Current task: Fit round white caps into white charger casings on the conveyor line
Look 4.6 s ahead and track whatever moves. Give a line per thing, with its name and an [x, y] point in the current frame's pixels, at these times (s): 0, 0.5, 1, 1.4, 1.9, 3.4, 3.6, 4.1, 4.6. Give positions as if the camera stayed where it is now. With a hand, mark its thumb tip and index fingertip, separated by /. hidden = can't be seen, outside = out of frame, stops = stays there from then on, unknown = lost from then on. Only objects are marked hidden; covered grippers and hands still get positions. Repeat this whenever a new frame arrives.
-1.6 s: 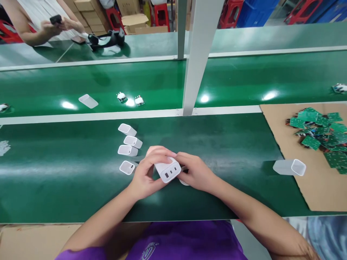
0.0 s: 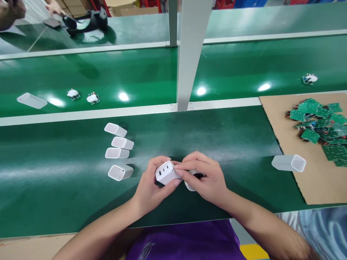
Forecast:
white charger casing: [168, 173] [162, 175] [161, 176] [160, 177] [159, 176] [159, 180] [159, 179] [160, 178] [168, 178]
white tape roll: [191, 183] [194, 170] [194, 168] [192, 174] [189, 182] hidden hidden hidden [197, 177]
left hand: [180, 179]/[171, 161] [172, 178]/[171, 162] [172, 179]/[171, 163] [172, 179]/[170, 163] [175, 176]/[171, 160] [178, 184]/[170, 164] [177, 186]/[171, 164] [177, 186]/[168, 164] [169, 175]/[176, 160]
right hand: [178, 170]/[175, 171] [184, 160]/[179, 161] [182, 160]/[180, 162] [183, 159]/[179, 161] [177, 170]/[174, 171] [181, 171]/[174, 172] [181, 172]/[173, 172] [179, 175]/[171, 172] [188, 154]/[180, 150]

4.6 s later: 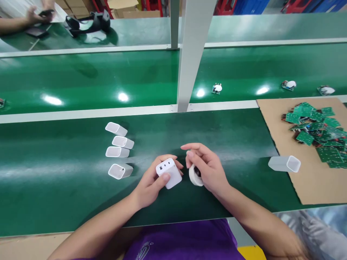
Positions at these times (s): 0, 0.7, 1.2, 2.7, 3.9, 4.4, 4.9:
white charger casing: [169, 173] [178, 184] [176, 182] hidden [74, 95] stops
white charger casing: [120, 171] [120, 171] [120, 171] [120, 171] [153, 158] [164, 173] [164, 173]
white tape roll: [196, 176] [190, 177] [188, 175] hidden [186, 172] hidden hidden
left hand: [169, 173]/[175, 159] [177, 178]/[179, 172] [177, 178]/[176, 172] unknown
right hand: [187, 153]/[180, 149] [181, 157]/[176, 156] [183, 159]/[174, 158] [166, 162]/[162, 161] [173, 160]/[174, 163] [180, 159]/[178, 161] [178, 162]/[176, 161]

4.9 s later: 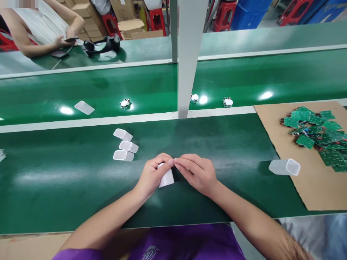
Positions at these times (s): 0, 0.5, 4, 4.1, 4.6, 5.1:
white charger casing: [165, 175] [165, 173] hidden [175, 166] [171, 162] [172, 159]
white tape roll: hidden hidden hidden [187, 177] [194, 171] hidden

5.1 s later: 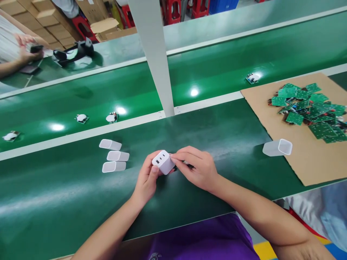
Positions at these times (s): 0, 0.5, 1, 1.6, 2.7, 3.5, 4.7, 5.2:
white charger casing: [163, 162] [166, 162] [166, 163] [166, 176] [172, 185] [174, 180] hidden [80, 119]
white tape roll: hidden hidden hidden [187, 168] [183, 173] [183, 171] [177, 173] hidden
left hand: [156, 164]/[163, 154] [165, 171]/[162, 154] [169, 174]/[159, 159] [156, 167]/[166, 159] [167, 181]/[173, 173] [167, 170]/[175, 168] [105, 111]/[94, 111] [102, 109]/[89, 109]
right hand: [176, 157]/[171, 158] [177, 158]/[173, 159] [176, 164]/[169, 162] [178, 152]/[172, 150] [174, 156]/[166, 156] [175, 152]/[169, 151] [166, 159]/[162, 161] [163, 174]/[161, 174]

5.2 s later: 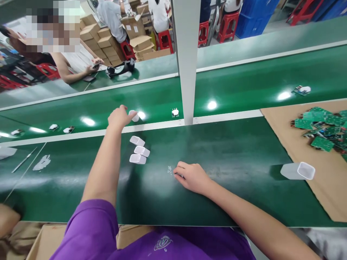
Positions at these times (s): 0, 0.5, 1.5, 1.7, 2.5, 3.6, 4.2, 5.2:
white charger casing: [138, 159] [138, 159] [184, 164] [175, 168] [179, 170] [174, 166] [182, 175] [185, 178]
left hand: [137, 113]/[128, 111] [141, 164]/[136, 155] [192, 176]/[184, 161] [190, 174]/[176, 165] [185, 176]/[185, 162] [182, 175]/[182, 159] [191, 184]/[186, 172] [189, 185]/[192, 176]
right hand: [176, 174]/[174, 174] [174, 175]/[172, 177] [190, 155]/[189, 157] [188, 159]/[185, 162] [187, 163]/[185, 166] [187, 168]/[179, 164] [197, 154]/[190, 152] [192, 154]/[186, 153]

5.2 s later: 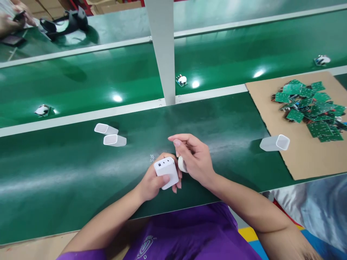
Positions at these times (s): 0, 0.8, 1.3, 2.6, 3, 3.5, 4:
white charger casing: [166, 173] [170, 171] [169, 170] [130, 83] stops
white charger casing: [115, 140] [115, 140] [115, 140] [115, 140] [115, 140] [134, 142] [156, 165]
white tape roll: [183, 163] [182, 162] hidden hidden hidden [171, 167] [178, 162]
left hand: [173, 177]/[177, 165] [175, 175]/[178, 165] [177, 172]/[176, 165] [121, 86]/[113, 83] [98, 146]/[98, 138] [131, 143]/[124, 135] [161, 145]/[160, 154]
right hand: [175, 141]/[167, 140] [175, 142]/[167, 141] [174, 145]/[165, 144] [158, 158]/[157, 159] [157, 160]/[156, 162] [157, 155]/[157, 157] [165, 146]/[166, 149]

